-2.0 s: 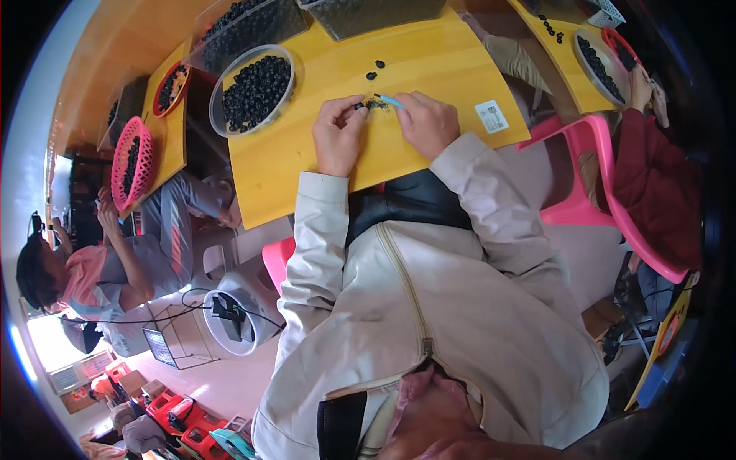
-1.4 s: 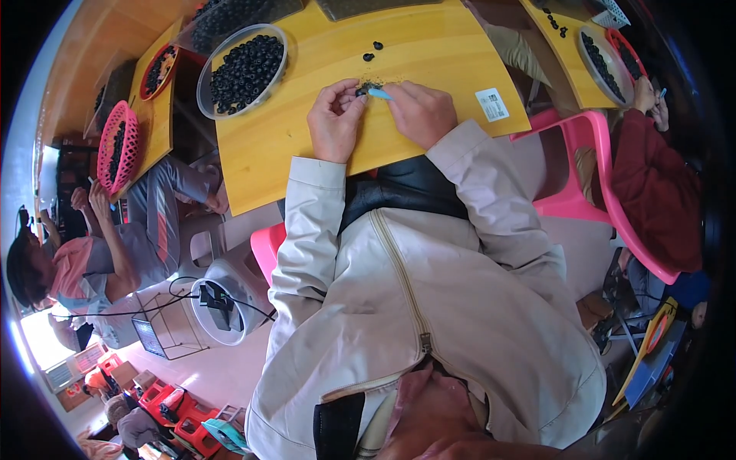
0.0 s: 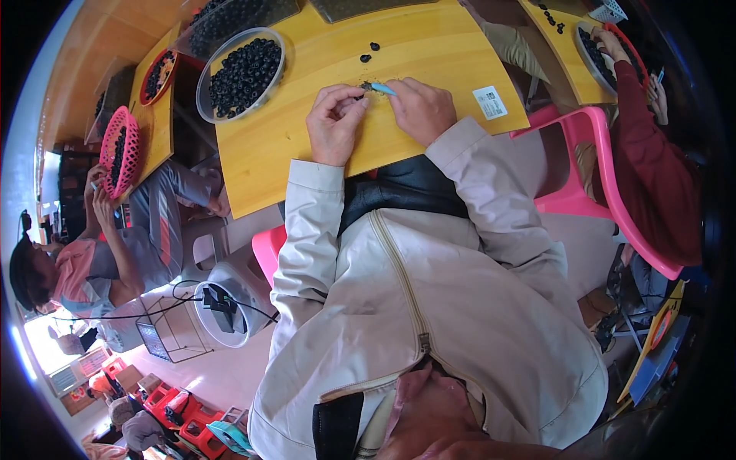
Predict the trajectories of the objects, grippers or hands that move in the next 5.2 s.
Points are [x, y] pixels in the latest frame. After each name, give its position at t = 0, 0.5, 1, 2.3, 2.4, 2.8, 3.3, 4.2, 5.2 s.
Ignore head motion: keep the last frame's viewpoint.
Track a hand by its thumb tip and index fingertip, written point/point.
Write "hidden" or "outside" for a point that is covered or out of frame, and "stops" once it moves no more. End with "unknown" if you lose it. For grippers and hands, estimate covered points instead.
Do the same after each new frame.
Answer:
black bead: [359, 97] [353, 94] [354, 96] [339, 92] hidden hidden hidden hidden hidden
black bead: [365, 59] [365, 59] [365, 59] [365, 59] [365, 59] [365, 59] [354, 58] [358, 91] [358, 93]
left hand: [365, 103]/[360, 90] [356, 100]/[353, 88] [360, 101]/[348, 84] [337, 95]/[333, 83] [294, 86]/[287, 75] [343, 62]/[337, 47] [356, 66]/[350, 58] [363, 96]/[354, 81] [361, 98]/[344, 82]

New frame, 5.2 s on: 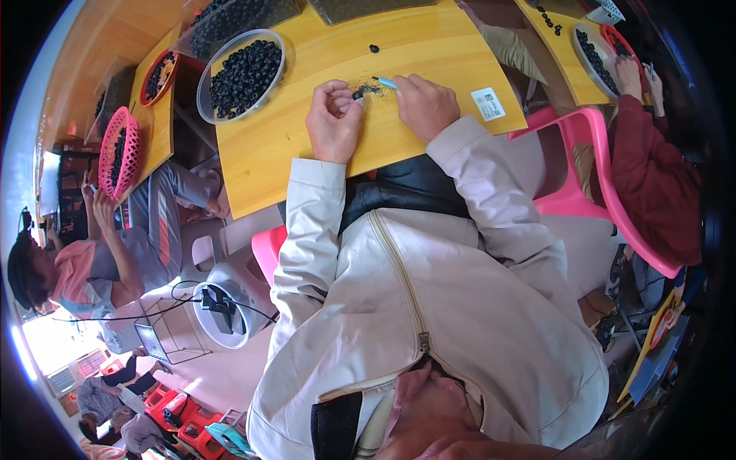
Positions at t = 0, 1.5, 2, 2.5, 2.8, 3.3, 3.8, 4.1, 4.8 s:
blue utility knife: [389, 84] [382, 90] [374, 98] [382, 87] [385, 90] [397, 76] [399, 74] [394, 79] [377, 93]
black bead: [358, 94] [351, 94] [355, 95] [356, 95] [342, 93] hidden hidden hidden hidden
black bead: [374, 48] [374, 48] [374, 48] [374, 48] [374, 48] [374, 48] [363, 49] [355, 78] [360, 88]
left hand: [360, 100]/[344, 83] [355, 98]/[348, 85] [357, 100]/[348, 85] [359, 101]/[349, 85] [340, 98]/[336, 88] [336, 55]/[340, 41] [363, 57]/[365, 46] [360, 84]/[355, 73] [364, 95]/[354, 79]
right hand: [399, 91]/[401, 90] [391, 97]/[389, 88] [386, 104]/[384, 94] [393, 94]/[394, 93] [395, 96]/[394, 92] [402, 82]/[401, 75] [404, 79]/[403, 72] [399, 84]/[399, 76] [389, 99]/[389, 92]

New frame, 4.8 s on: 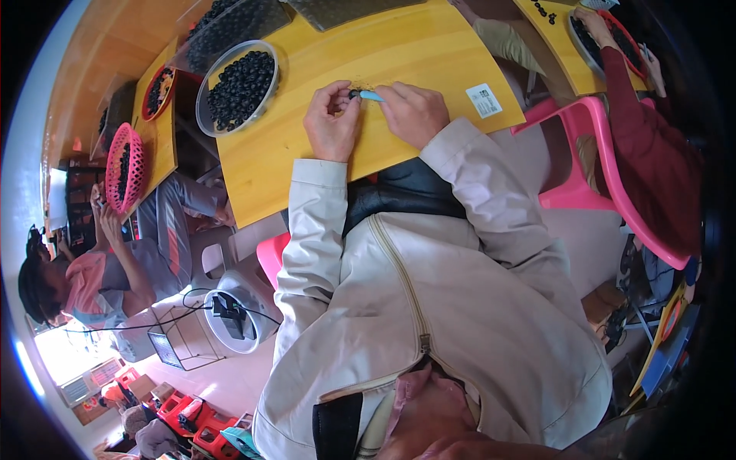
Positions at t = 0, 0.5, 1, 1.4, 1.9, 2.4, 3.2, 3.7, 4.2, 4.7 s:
blue utility knife: [371, 97] [378, 87] [378, 88] [378, 90] [384, 86] [379, 93] [370, 101] [378, 90] [389, 96] [399, 103]
round clear plastic bowl: [237, 89] [237, 89] [237, 89] [237, 89] [237, 89] [237, 89] [237, 89] [237, 89] [237, 89] [251, 116]
black bead: [353, 93] [355, 95] [348, 92] [289, 85] [354, 98] [345, 98] [350, 100] [352, 98] hidden hidden
batch of black beads: [241, 91] [241, 91] [241, 91] [241, 91] [241, 91] [241, 91] [241, 91] [241, 91] [241, 91] [255, 115]
left hand: [359, 99]/[348, 84] [359, 100]/[344, 85] [355, 96]/[351, 86] [299, 89]/[291, 83] [364, 103]/[352, 92] [347, 102]/[342, 91] [355, 105]/[345, 92] [358, 104]/[348, 92] [253, 98]/[232, 80] [215, 141]/[216, 138]
right hand: [383, 102]/[383, 95] [389, 94]/[391, 93] [390, 93]/[389, 88] [388, 94]/[388, 89] [389, 92]/[387, 83] [386, 99]/[385, 91] [380, 107]/[378, 98] [388, 97]/[387, 90] [393, 99]/[388, 91] [402, 105]/[397, 97]

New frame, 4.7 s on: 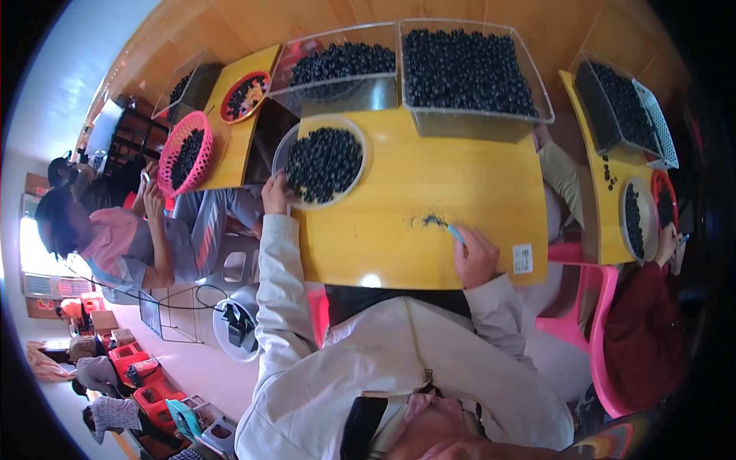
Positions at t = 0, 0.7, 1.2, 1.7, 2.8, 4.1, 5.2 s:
blue utility knife: [457, 233] [469, 228] [474, 227] [475, 226] [485, 224] [491, 232] [493, 221]
round clear plastic bowl: [321, 163] [255, 154] [282, 37] [299, 29] [286, 51] [361, 154] [361, 154]
batch of black beads: [324, 164] [261, 155] [284, 41] [307, 41] hidden hidden hidden
left hand: [281, 174]/[282, 170] [204, 161]/[214, 152] [236, 34]/[240, 31] [259, 12]/[264, 7] [223, 62]/[227, 54] [330, 64]/[331, 48] [376, 197]/[381, 177]
right hand: [458, 235]/[458, 228] [471, 231]/[470, 221] [475, 228]/[474, 219] [479, 229]/[476, 217] [488, 226]/[485, 214] [491, 234]/[491, 225] [496, 232]/[495, 212]

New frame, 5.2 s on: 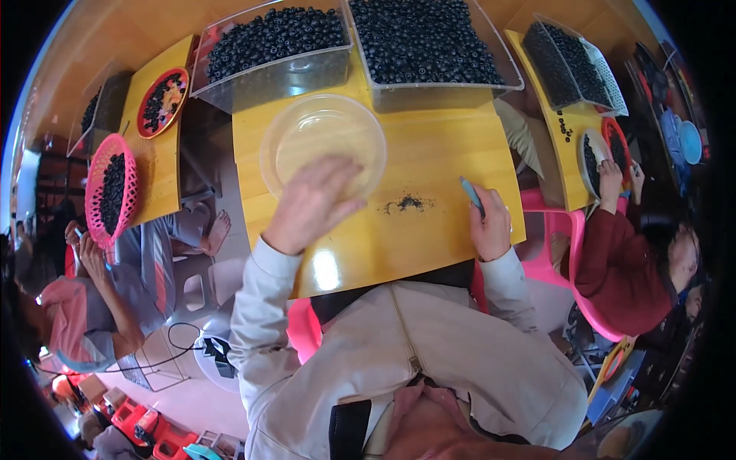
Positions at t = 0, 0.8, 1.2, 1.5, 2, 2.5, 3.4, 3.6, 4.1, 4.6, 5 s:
blue utility knife: [471, 193] [389, 191] [247, 201] [274, 186] [281, 180] [276, 181] stops
handful of black beads: hidden hidden hidden hidden [434, 39] [455, 34] [416, 122] [409, 134] [405, 139] [416, 138] [416, 138]
left hand: [351, 193]/[354, 170] [410, 216]/[411, 192] [269, 190]/[278, 186] [287, 186]/[290, 179] stops
right hand: [476, 203]/[473, 184] [392, 208]/[387, 185] [453, 41]/[464, 24] [413, 47]/[427, 34] [419, 40]/[421, 31] [439, 20]/[437, 14] [409, 127]/[405, 120] [409, 133]/[403, 125] [402, 138]/[398, 123] [404, 62]/[392, 25] [408, 58]/[400, 30]

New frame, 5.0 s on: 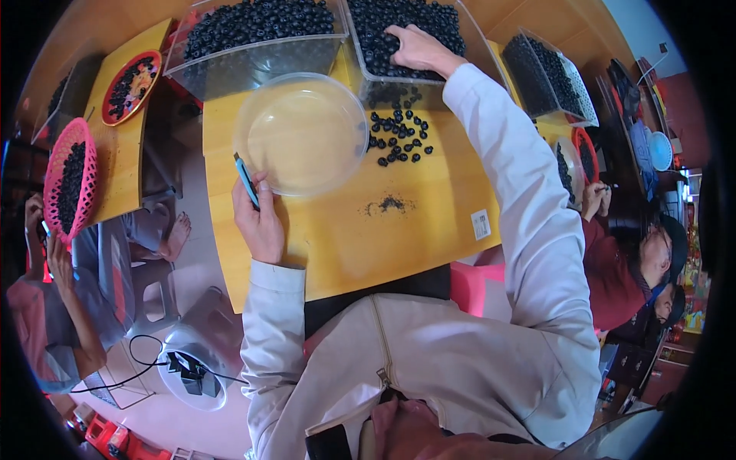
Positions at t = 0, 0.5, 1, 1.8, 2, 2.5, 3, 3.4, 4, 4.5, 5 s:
handful of black beads: [397, 46] [419, 30] [443, 37] [445, 139] [434, 140] [401, 132] hidden hidden hidden hidden hidden
handful of black beads: hidden hidden hidden hidden hidden hidden hidden [384, 41] [431, 41] [455, 133] [422, 131]
right hand: [393, 56]/[386, 29] [412, 33]/[408, 28] [429, 37]/[428, 31] [428, 146]/[429, 137] [425, 140]/[427, 131] [396, 137]/[396, 120] [413, 62]/[406, 25] [380, 56]/[371, 26] [417, 23]/[417, 21] [438, 135]/[439, 129] [412, 131]/[419, 120]

